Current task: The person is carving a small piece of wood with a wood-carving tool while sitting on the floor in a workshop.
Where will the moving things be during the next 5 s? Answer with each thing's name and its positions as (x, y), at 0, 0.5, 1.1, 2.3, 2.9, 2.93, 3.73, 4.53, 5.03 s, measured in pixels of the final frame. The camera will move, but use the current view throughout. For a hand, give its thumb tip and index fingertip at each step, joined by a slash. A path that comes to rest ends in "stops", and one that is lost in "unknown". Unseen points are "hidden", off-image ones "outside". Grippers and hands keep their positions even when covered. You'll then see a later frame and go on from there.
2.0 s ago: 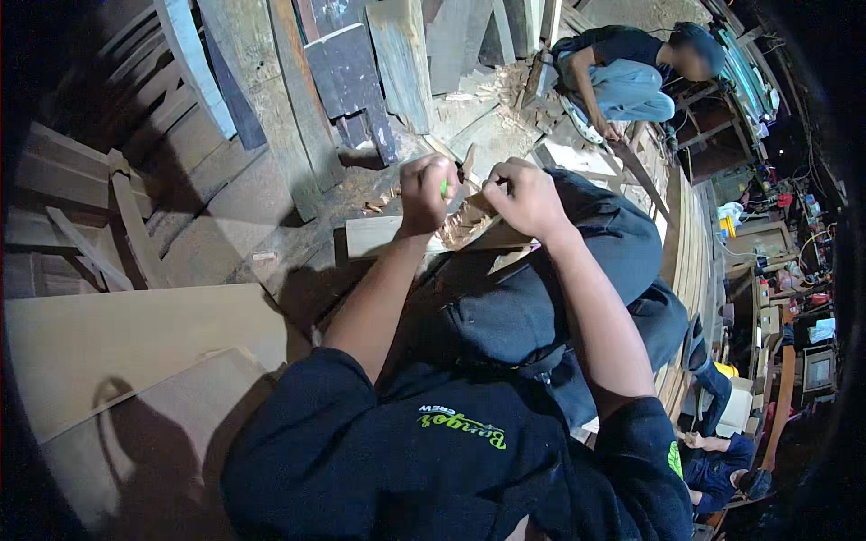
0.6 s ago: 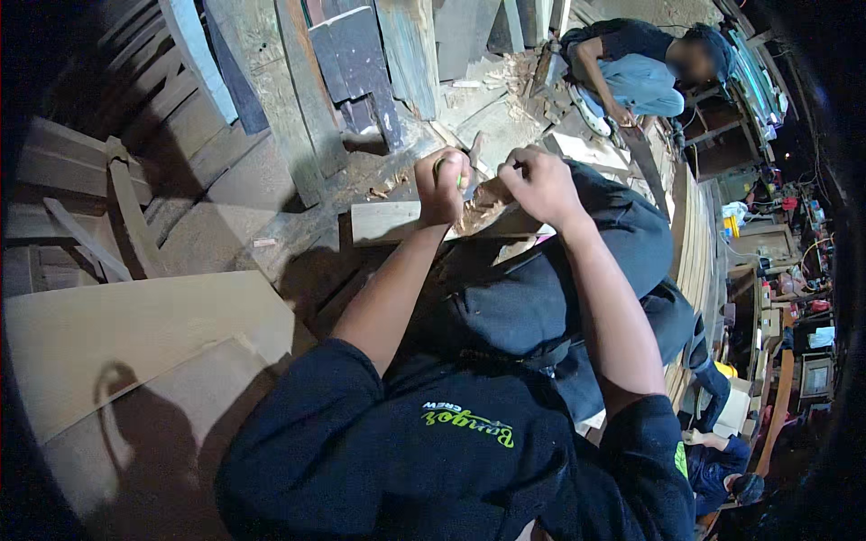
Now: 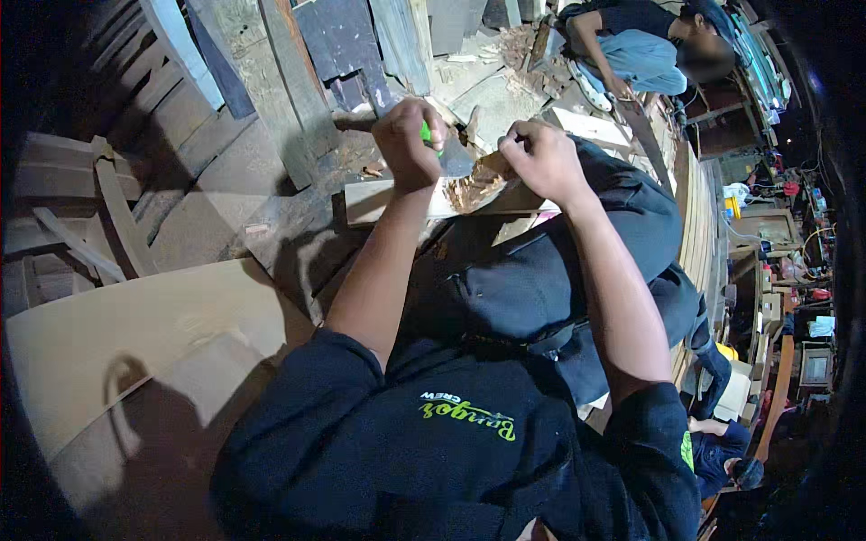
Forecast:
green-handled chisel: (428, 135) (451, 165) (438, 129) (393, 146) (381, 141) (372, 139) (462, 175) (421, 130) (421, 134)
tapered, roughly carved wood piece: (484, 181) (494, 182) (495, 178) (501, 183) (542, 149) (551, 142) (710, 209) (669, 198) (656, 202)
left hand: (408, 100)/(433, 130) (463, 147)/(466, 168) (416, 97)/(443, 121) (377, 120)/(388, 147) (369, 116)/(383, 134) (367, 117)/(381, 134) (489, 174)/(468, 166) (440, 124)/(437, 110) (442, 126)/(438, 126)
right hand: (504, 143)/(511, 135) (499, 147)/(510, 140) (517, 137)/(527, 137) (507, 148)/(525, 140) (622, 124)/(620, 125) (637, 127)/(636, 129) (777, 304)/(779, 296) (706, 260)/(707, 265) (699, 241)/(698, 246)

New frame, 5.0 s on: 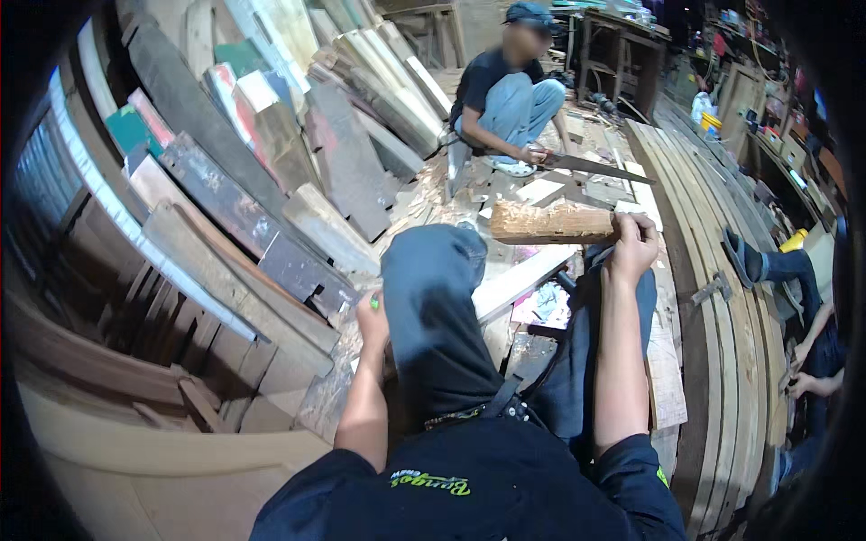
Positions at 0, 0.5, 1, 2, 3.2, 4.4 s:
green-handled chisel: (375, 303) (391, 327) hidden hidden hidden hidden
tapered, roughly carved wood piece: (558, 223) (560, 246) (577, 254) stops
long pale wooden beam: (511, 284) (511, 284) (382, 337) (400, 328) (388, 338) (379, 351)
left hand: (383, 290)/(385, 291) (405, 322)/(389, 327) (430, 355)/(433, 358) (422, 349)/(422, 332) (410, 345)/(394, 327) (441, 344)/(434, 322)
right hand: (622, 211)/(628, 216) (600, 213)/(609, 215) (614, 220)/(625, 220) stops

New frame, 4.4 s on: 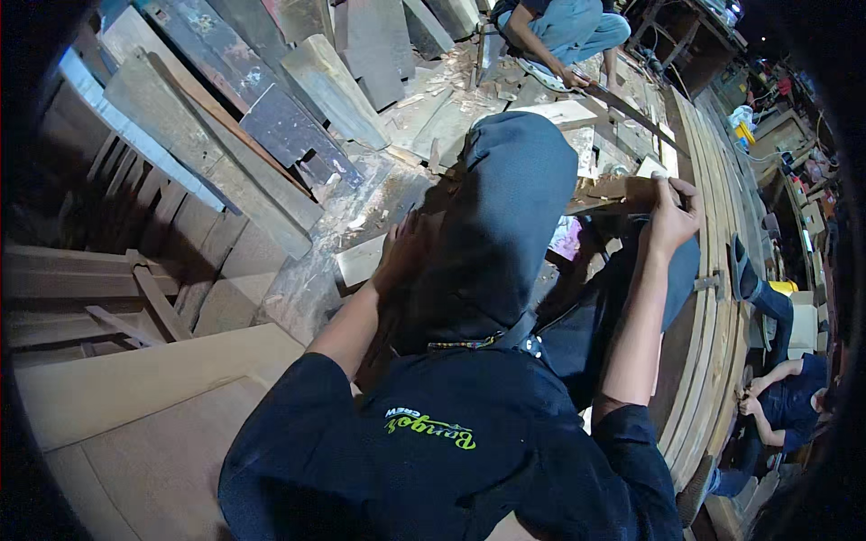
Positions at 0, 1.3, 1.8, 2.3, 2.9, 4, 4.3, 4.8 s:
green-handled chisel: hidden hidden hidden hidden (349, 243) (538, 167) (551, 186) (559, 206)
tapered, roughly carved wood piece: (616, 195) (615, 188) (592, 218) (548, 232) (557, 246) (571, 254) (565, 261) (567, 277)
long pale wooden beam: (379, 254) hidden hidden (498, 235) stops
right hand: (658, 174)/(669, 180) (662, 179)/(674, 188) (628, 200)/(641, 208) (548, 212)/(566, 192) (570, 246)/(587, 223) (598, 242)/(605, 235) (594, 261)/(603, 251) (579, 301)/(595, 286)

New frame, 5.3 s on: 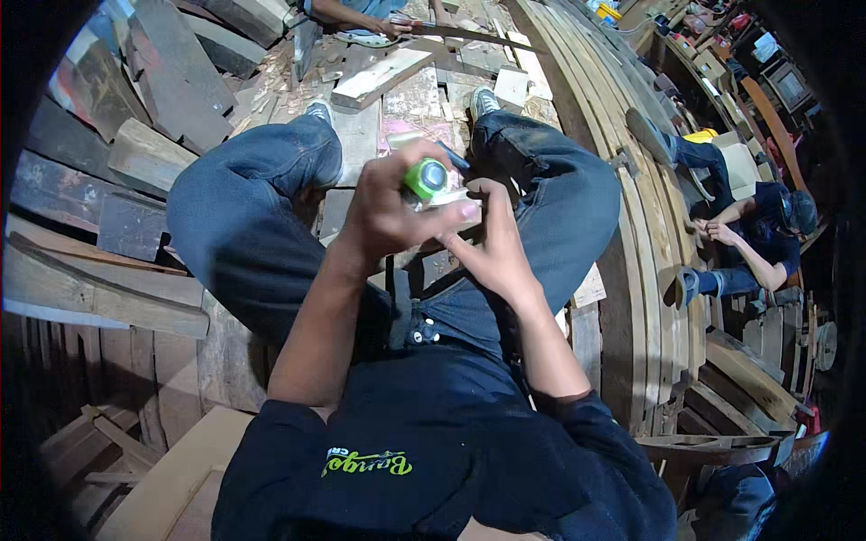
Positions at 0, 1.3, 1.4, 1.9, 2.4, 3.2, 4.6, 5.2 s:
green-handled chisel: (426, 181) (425, 185) (422, 188) (421, 186) (390, 174) (434, 195) (402, 168) (422, 181)
tapered, roughly carved wood piece: (449, 214) (446, 201) (443, 202) (446, 202) (429, 199) (470, 194) (439, 157) (431, 156)
left hand: (472, 204)/(449, 173) (451, 188)/(436, 169) (447, 188)/(433, 168) (448, 190)/(435, 169) (423, 171)/(405, 159) (461, 197)/(449, 177) (439, 150)/(423, 140) (451, 162)/(436, 152)
right hand: (447, 233)/(477, 190) (563, 199)/(545, 197) (550, 197)/(532, 194) (578, 204)/(559, 201) (593, 192)/(582, 175) (504, 210)/(507, 180) (460, 198)/(452, 181) (468, 189)/(446, 168)

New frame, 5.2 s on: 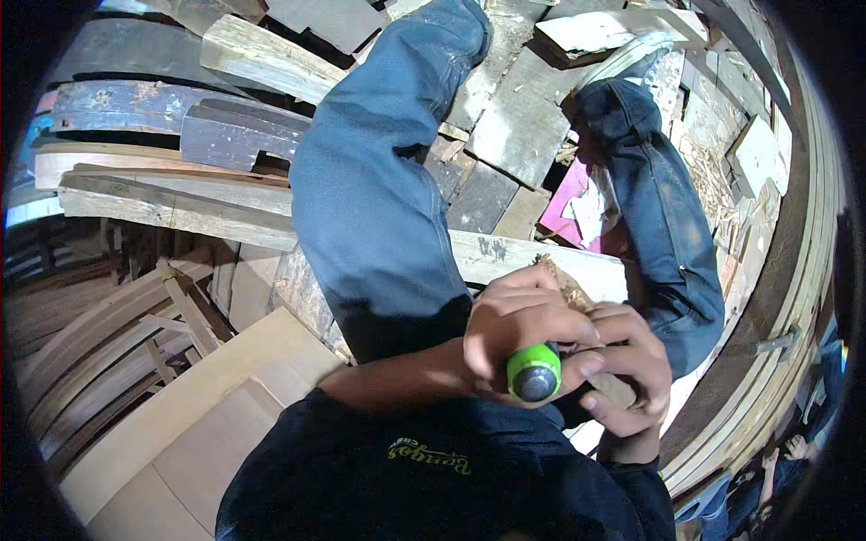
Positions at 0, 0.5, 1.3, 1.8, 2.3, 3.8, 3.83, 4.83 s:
green-handled chisel: (533, 372) (472, 430) (371, 300) (363, 282) (390, 274) (447, 258) (445, 257) (465, 281)
tapered, roughly carved wood piece: (585, 318) (543, 354) (501, 332) (496, 322) (509, 296) (530, 281) (531, 280) (541, 279)
left hand: (592, 363)/(588, 337) (531, 433)/(522, 418) (330, 299)/(401, 282) (315, 278)/(381, 275) (338, 291)/(396, 285) (388, 283)/(450, 283) (380, 279)/(444, 283) (446, 299)/(476, 295)
right hand: (581, 399)/(583, 360) (575, 406)/(586, 361) (508, 400)/(522, 358) (512, 389)/(517, 365) (498, 386)/(498, 365) (494, 366)/(492, 342) (497, 363)/(494, 339) (501, 367)/(500, 335)

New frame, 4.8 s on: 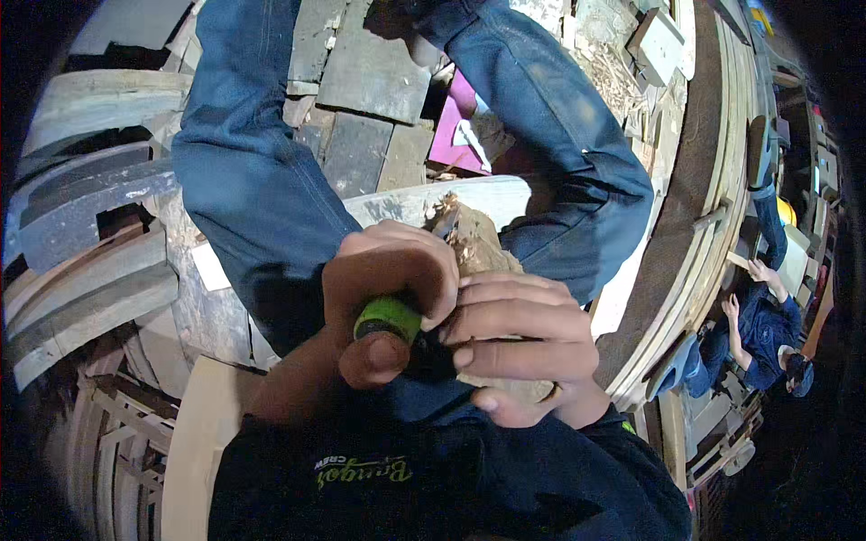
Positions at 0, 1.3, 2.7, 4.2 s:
green-handled chisel: (390, 311) (347, 317) (368, 293) (372, 270)
left hand: (382, 364)/(406, 311) (357, 310)/(433, 266) (423, 347)/(407, 310) (277, 326)/(372, 313)
right hand: (474, 389)/(461, 358) (496, 404)/(479, 359) (496, 397)/(483, 350) (456, 407)/(455, 372)

